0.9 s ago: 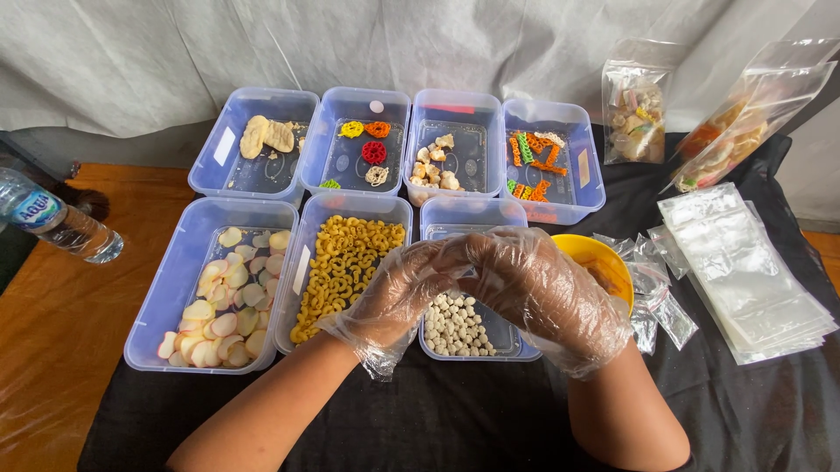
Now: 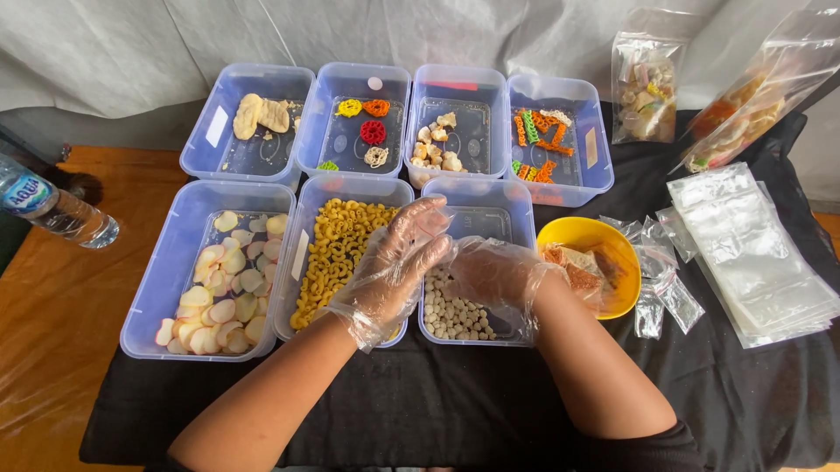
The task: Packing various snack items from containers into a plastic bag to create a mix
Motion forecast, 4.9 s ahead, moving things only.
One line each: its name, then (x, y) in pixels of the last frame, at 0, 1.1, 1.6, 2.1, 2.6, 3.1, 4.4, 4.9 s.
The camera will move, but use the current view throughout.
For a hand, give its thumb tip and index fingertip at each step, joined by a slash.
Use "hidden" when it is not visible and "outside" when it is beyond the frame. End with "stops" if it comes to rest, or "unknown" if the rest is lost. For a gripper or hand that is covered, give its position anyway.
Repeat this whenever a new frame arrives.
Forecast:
small clear plastic bag: (427, 236) (450, 250) (454, 258) (457, 259) (449, 249) stops
pinch of small white snack balls: hidden hidden hidden (533, 229) (532, 227) (531, 226) (465, 244) (439, 266)
left hand: (447, 237)/(444, 199) (473, 266)/(461, 232) (475, 268)/(468, 240) (479, 265)/(464, 234) (469, 258)/(459, 234) (474, 264)/(458, 231) stops
right hand: (455, 285)/(444, 265) (481, 226)/(472, 194) (475, 298)/(466, 276) (483, 228)/(480, 223) (516, 267)/(494, 275) (492, 221)/(484, 216) (462, 224)/(464, 221) (516, 272)/(507, 281)

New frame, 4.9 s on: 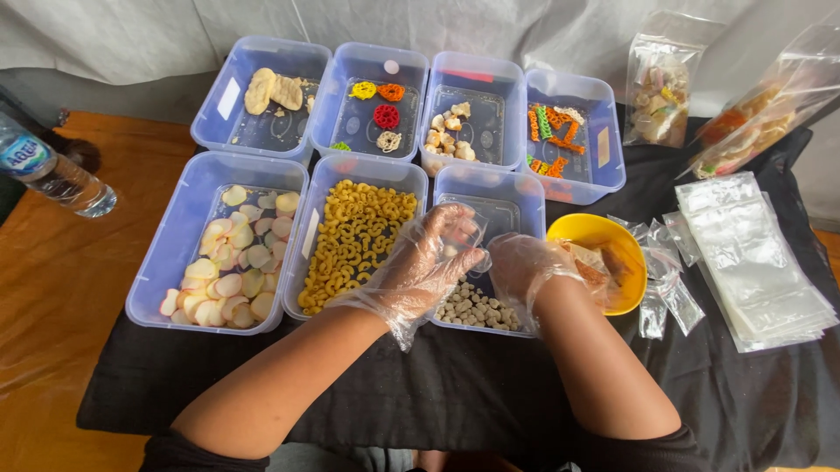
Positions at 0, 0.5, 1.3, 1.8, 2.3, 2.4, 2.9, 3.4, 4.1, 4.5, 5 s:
small clear plastic bag: (462, 240) (466, 242) (449, 228) (448, 229) (464, 243) (461, 241) (450, 231) (452, 232) (467, 245) stops
pinch of small white snack balls: (450, 250) (451, 251) (443, 243) (438, 238) (449, 251) (446, 251) (436, 238) (438, 240) (452, 250) stops
left hand: (483, 253)/(469, 219) (488, 252)/(474, 225) (470, 234)/(457, 207) (471, 235)/(458, 207) (476, 241)/(475, 225) (470, 242)/(474, 228) (464, 230)/(455, 206) (468, 234)/(459, 208) (484, 258)/(477, 226) stops
right hand: (521, 263)/(511, 272) (495, 207)/(500, 208) (451, 282)/(451, 270) (477, 273)/(474, 281) (489, 217)/(485, 184) (506, 209)/(505, 197) (489, 283)/(478, 280) (477, 279)/(477, 289) (505, 219)/(501, 209) (497, 216)/(493, 204) (517, 274)/(517, 278)

